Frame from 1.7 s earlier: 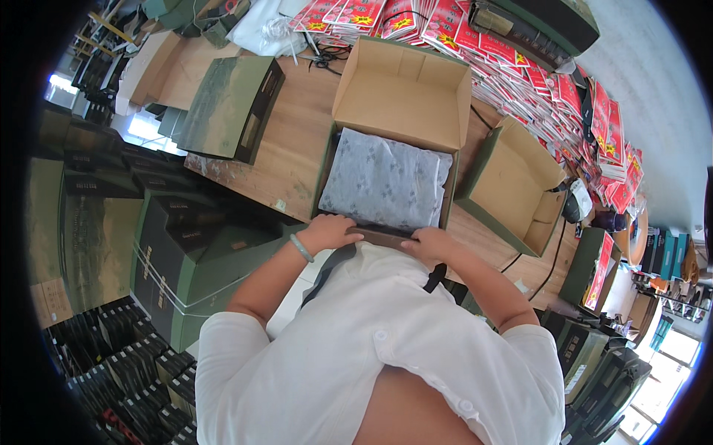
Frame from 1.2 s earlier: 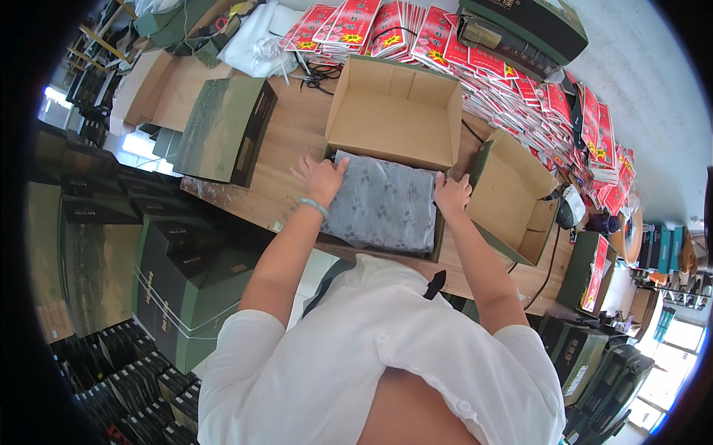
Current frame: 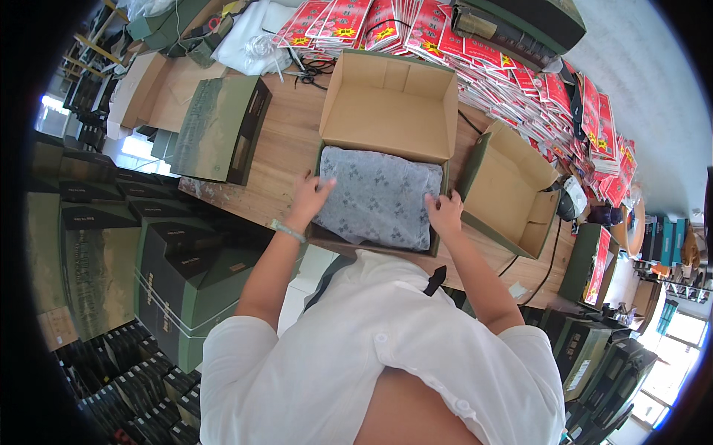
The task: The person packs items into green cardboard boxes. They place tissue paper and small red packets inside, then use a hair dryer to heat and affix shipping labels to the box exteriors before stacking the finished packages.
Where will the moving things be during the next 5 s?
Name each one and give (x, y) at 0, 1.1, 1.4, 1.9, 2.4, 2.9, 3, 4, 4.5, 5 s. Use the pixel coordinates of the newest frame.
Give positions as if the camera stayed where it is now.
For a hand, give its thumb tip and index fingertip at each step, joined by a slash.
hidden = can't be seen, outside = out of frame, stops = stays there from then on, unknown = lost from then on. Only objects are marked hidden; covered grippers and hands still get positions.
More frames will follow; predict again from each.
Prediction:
green and black shoebox with hinged lid: (381, 187) (379, 172) (374, 199) (377, 194) (333, 157) (261, 127) stops
empty green cardboard box without lid: (509, 189) (509, 189) (509, 189) (509, 189) (509, 189) (509, 189) (509, 189) (462, 185) (425, 182) (439, 186)
black hair dryer: (565, 202) (565, 202) (565, 202) (565, 202) (565, 202) (565, 202) (565, 202) (559, 199) (550, 197) (586, 246)
white barcode label: hidden hidden hidden hidden hidden hidden hidden (536, 191) (497, 180) (507, 199)
left hand: (330, 182)/(323, 184) (287, 224)/(305, 222) (268, 219)/(289, 215) (319, 215)/(314, 202) (270, 165)/(267, 157) (220, 171)/(230, 161) (221, 173)/(229, 163) (493, 217)/(492, 199) (438, 200)/(432, 183) (443, 198)/(442, 180)
right hand: (428, 199)/(437, 204) (445, 155)/(445, 148) (455, 180)/(448, 172) (429, 215)/(439, 206) (348, 226)/(355, 189) (473, 202)/(487, 191) (493, 211)/(510, 205) (551, 219)/(554, 222) (541, 215)/(538, 215) (575, 284)/(570, 273)

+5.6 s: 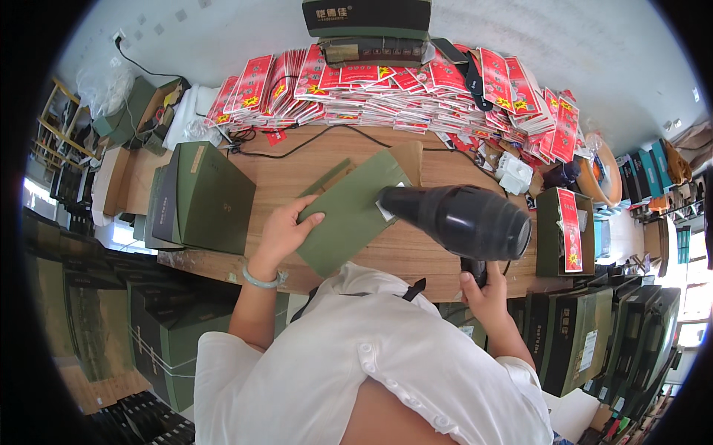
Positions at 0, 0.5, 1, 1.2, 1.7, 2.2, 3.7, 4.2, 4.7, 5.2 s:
black hair dryer: (466, 222) (470, 228) (465, 236) (470, 228) (465, 222) (470, 215) (460, 241) (478, 219) (473, 207) (473, 214)
white barcode label: (387, 206) (392, 201) (388, 194) (388, 194) (390, 191) (394, 200) (392, 195) stops
right hand: (457, 273)/(467, 258) (458, 277)/(468, 267) (458, 287)/(470, 269) (460, 281)/(473, 262) (458, 275)/(473, 251) (459, 264)/(472, 244) (451, 290)/(462, 276) (469, 268)/(480, 248) (466, 260)/(480, 235) (466, 265)/(479, 242)

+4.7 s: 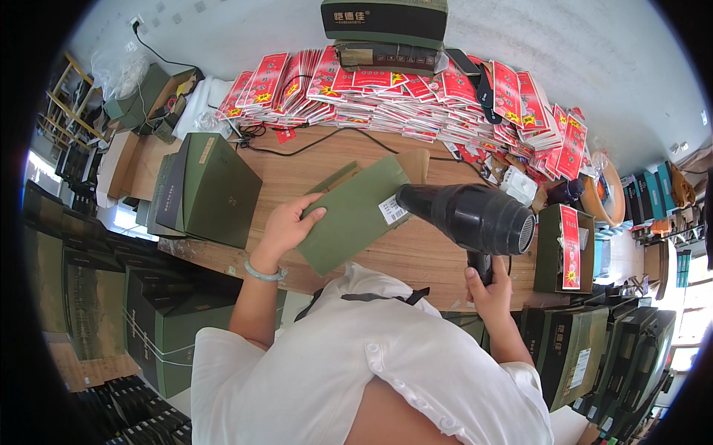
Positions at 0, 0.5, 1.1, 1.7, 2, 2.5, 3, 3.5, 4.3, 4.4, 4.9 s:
empty green cardboard box without lid: (356, 210) (356, 210) (354, 206) (355, 211) (355, 211) (353, 207) (353, 208) (354, 210) (351, 219) (349, 225) (349, 244)
black hair dryer: (476, 218) (475, 224) (457, 241) (467, 218) (474, 222) (467, 235) (465, 223) (468, 218) (506, 201) (508, 196) (478, 207)
white barcode label: (393, 208) (392, 204) (391, 198) (389, 209) (391, 205) (389, 200) (389, 202) (385, 208) (387, 214) (385, 221) (387, 238)
left hand: (323, 212)/(323, 198) (320, 210)/(320, 196) (316, 207)/(317, 193) (320, 211)/(321, 198) (319, 211)/(319, 197) (314, 209)/(315, 195) (315, 210)/(316, 195) (317, 211)/(317, 196) (311, 221)/(313, 206) (308, 228)/(310, 214) (309, 246)/(309, 235)
right hand: (465, 269)/(480, 246) (464, 274)/(479, 253) (448, 289)/(459, 278) (455, 270)/(469, 249) (461, 273)/(475, 252) (457, 287)/(469, 267) (453, 274)/(467, 251) (457, 271)/(470, 250) (491, 240)/(494, 245) (496, 227)/(496, 236) (476, 227)/(477, 236)

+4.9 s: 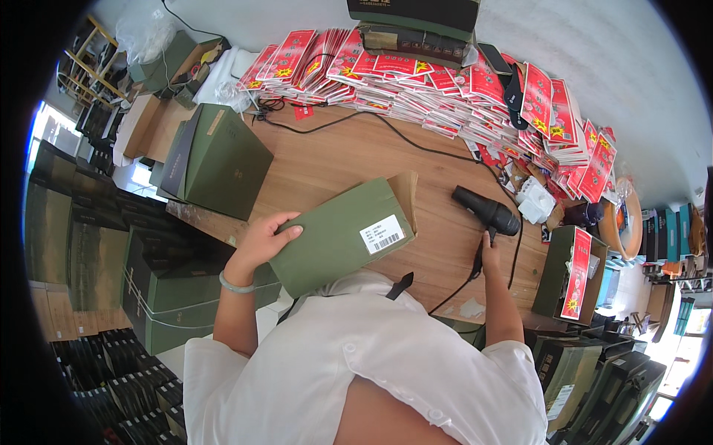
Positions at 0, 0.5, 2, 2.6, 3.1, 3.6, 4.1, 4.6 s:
empty green cardboard box without lid: (342, 234) (349, 241) (339, 248) (329, 253) (329, 249) stops
white barcode label: (382, 234) (392, 246) (381, 258) (364, 262) (367, 260) (365, 258) stops
left hand: (300, 230)/(304, 219) (311, 237)/(315, 224) (306, 244)/(309, 231) (371, 238)/(378, 229) (375, 234)/(380, 226) (377, 232)/(382, 225) (375, 228)/(382, 222) (376, 226)/(382, 220)
right hand: (484, 233)/(485, 243) (410, 232)/(418, 228) (406, 240)/(418, 215) (394, 258)/(394, 246) (386, 247)/(384, 236) (389, 247)/(379, 234) (390, 247)/(389, 236) (386, 240)/(387, 235)

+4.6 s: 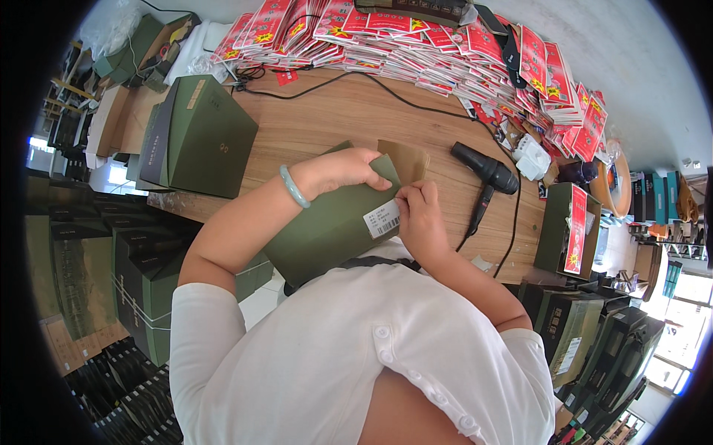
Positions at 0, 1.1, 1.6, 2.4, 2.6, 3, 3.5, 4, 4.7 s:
green and black shoebox with hinged lid: (199, 137) (199, 137) (199, 137) (199, 137) (199, 137) (199, 137) (205, 136) (237, 194) (239, 211)
empty green cardboard box without lid: (340, 212) (339, 214) (340, 214) (367, 152) (373, 116) (350, 125) stops
white barcode label: (382, 218) (380, 223) (384, 230) (454, 207) (461, 203) (448, 201) (361, 181) (298, 188) (265, 208)
left hand: (390, 188)/(393, 181) (388, 188)/(387, 177) (385, 188)/(387, 171) (392, 98)/(389, 97) (361, 48)/(365, 49) (283, 100)/(267, 69) (202, 155)/(181, 107) (221, 242)/(228, 174) (239, 254)/(220, 199)
right hand: (401, 202)/(402, 196) (401, 217)/(399, 208) (408, 230)/(408, 219) (452, 204)/(460, 198) (459, 200)/(468, 198) (437, 202)/(455, 198) (347, 189)/(370, 175) (290, 196)/(307, 168) (263, 218)/(272, 189)

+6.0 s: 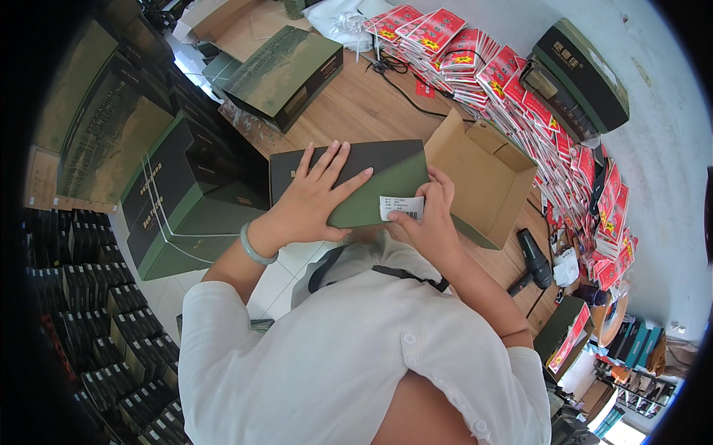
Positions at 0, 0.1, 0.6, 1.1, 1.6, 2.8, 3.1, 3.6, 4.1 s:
left hand: (344, 230)/(370, 172) (344, 230)/(370, 172) (356, 236)/(394, 220) (357, 231)/(392, 220) (355, 231)/(379, 216) (359, 230)/(385, 220) stops
right hand: (393, 216)/(421, 197) (391, 216)/(420, 195) (405, 204)/(418, 193) (418, 192)/(429, 187) (404, 211)/(427, 191) (405, 213)/(421, 198) (407, 214)/(420, 198) (411, 208)/(420, 197) (412, 209)/(419, 197)

